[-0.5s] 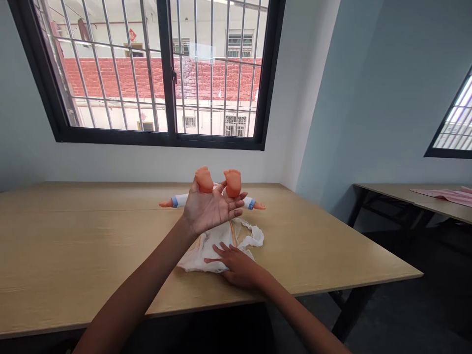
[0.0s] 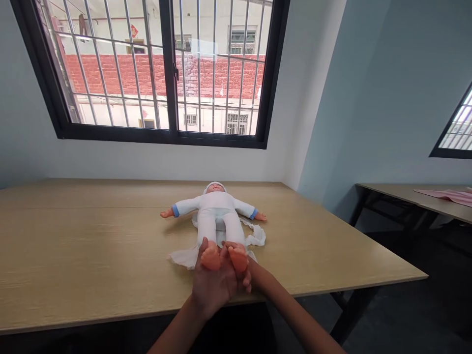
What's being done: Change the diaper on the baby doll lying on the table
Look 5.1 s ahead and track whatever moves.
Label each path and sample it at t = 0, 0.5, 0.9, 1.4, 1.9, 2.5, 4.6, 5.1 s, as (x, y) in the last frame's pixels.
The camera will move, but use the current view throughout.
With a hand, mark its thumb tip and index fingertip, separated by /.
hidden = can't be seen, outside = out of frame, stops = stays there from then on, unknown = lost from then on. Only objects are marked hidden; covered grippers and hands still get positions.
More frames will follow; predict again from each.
white diaper with orange print: (221, 245) (220, 243) (220, 245) (220, 249) (220, 249) (222, 252) (222, 211) (221, 211)
left hand: (209, 235)/(236, 251) (210, 246)/(234, 254) (204, 266)/(232, 265) (198, 257)/(203, 259) (216, 262)/(204, 236) (204, 252)/(207, 224) unknown

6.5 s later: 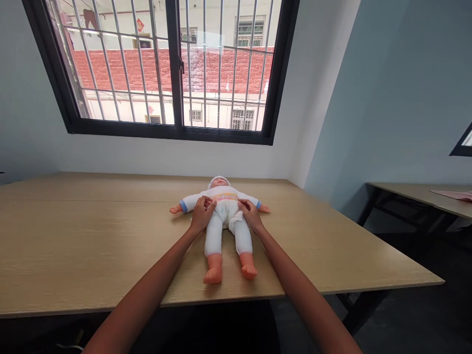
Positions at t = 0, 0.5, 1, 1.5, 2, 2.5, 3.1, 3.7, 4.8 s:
left hand: (215, 202)/(212, 205) (214, 203)/(210, 208) (239, 207)/(240, 204) (243, 214)/(246, 213) (248, 219)/(248, 214) (253, 230)/(251, 222) (252, 227)/(249, 212) (251, 227)/(254, 213) (251, 224)/(250, 211)

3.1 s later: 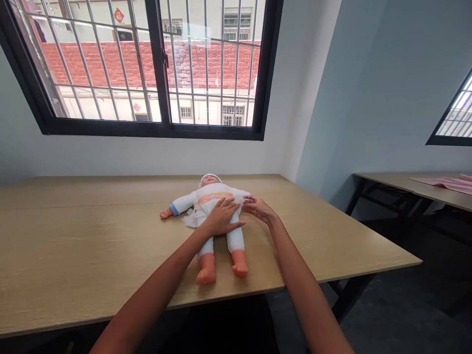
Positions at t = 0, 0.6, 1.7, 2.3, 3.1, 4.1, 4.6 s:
right hand: (241, 205)/(243, 198) (236, 203)/(241, 201) (244, 199)/(245, 196) (247, 196)/(249, 193) (250, 196)/(254, 197) (230, 196)/(231, 193) (237, 180)/(238, 186)

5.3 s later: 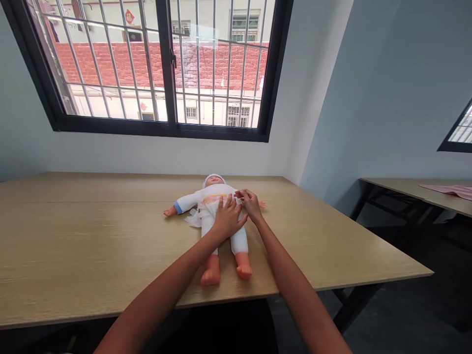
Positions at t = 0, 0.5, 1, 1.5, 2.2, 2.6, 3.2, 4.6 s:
left hand: (247, 215)/(242, 208) (245, 216)/(241, 208) (244, 215)/(241, 205) (245, 215)/(241, 206) (194, 220)/(198, 217) (193, 219)/(190, 220) unknown
right hand: (240, 190)/(237, 195) (237, 191)/(234, 196) (237, 198)/(236, 200) (236, 198)/(241, 205) (246, 192)/(246, 197) (237, 189)/(235, 193) (191, 217)/(190, 216) (214, 192)/(210, 196)

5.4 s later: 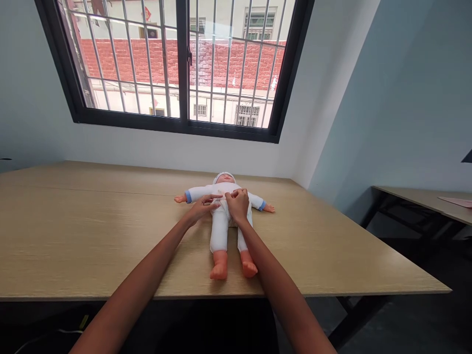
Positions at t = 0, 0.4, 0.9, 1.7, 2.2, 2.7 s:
left hand: (220, 205)/(223, 197) (219, 204)/(223, 197) (218, 203)/(226, 196) (219, 204)/(221, 201) (210, 196)/(214, 204) (200, 183)/(216, 189)
right hand: (228, 194)/(231, 198) (236, 197)/(233, 193) (239, 193)/(231, 193) (235, 198)/(226, 200) unknown

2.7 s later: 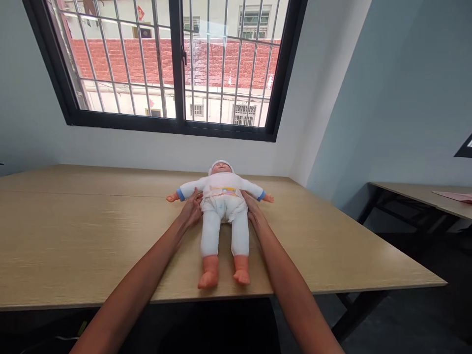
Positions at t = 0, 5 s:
baby doll in white outfit: (223, 199) (235, 206)

